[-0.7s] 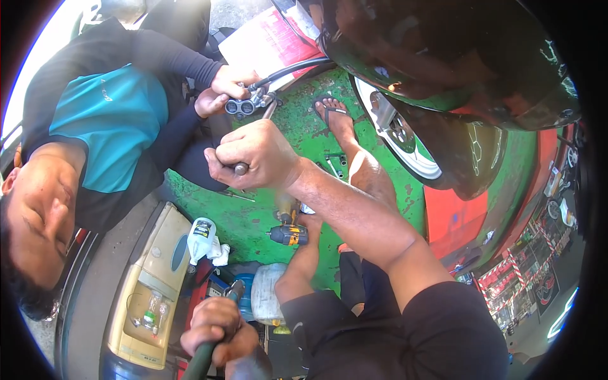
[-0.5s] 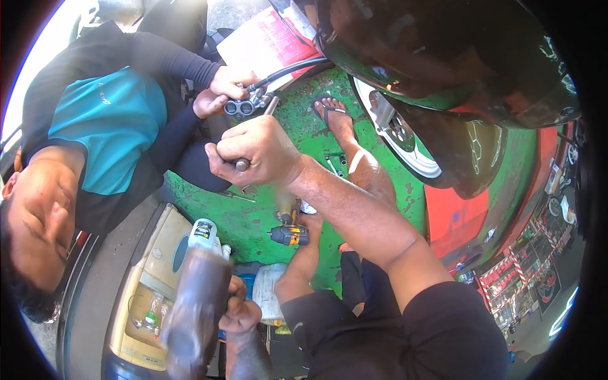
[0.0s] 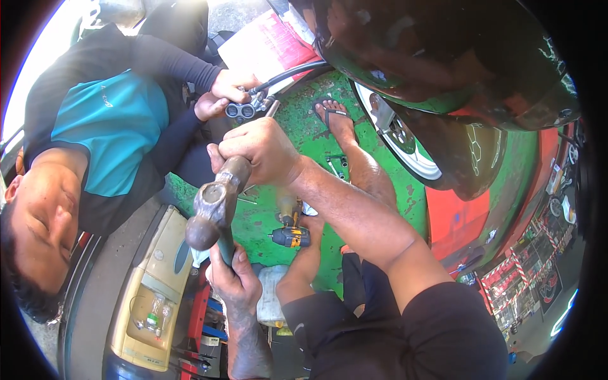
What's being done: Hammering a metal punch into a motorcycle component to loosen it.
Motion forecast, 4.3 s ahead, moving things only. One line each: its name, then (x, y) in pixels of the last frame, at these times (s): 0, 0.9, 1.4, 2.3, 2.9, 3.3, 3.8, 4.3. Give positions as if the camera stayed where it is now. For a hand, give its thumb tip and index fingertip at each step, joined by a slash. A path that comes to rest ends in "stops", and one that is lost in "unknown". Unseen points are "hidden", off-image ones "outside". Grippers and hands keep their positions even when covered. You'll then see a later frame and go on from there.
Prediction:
ball-peen hammer with blue-green handle: (219, 220) (198, 279) (195, 361) (196, 283) (282, 272) (328, 271) (348, 280) (350, 272)
long metal punch: (270, 113) (248, 181) (243, 167) (295, 207) (319, 224) (357, 271) (364, 265) (357, 263)
left hand: (234, 252)/(232, 246) (231, 293)/(230, 279) (214, 366)/(208, 330) (223, 295)/(227, 286) (293, 280)/(300, 286) (343, 279)/(347, 274) (358, 288)/(358, 287) (358, 275)/(359, 275)
right hand: (210, 159)/(232, 162) (214, 174)/(240, 180) (211, 162)/(236, 170) (194, 196)/(218, 196) (285, 180)/(300, 200) (341, 189)/(358, 215) (394, 224)/(390, 216) (415, 291)/(411, 284)

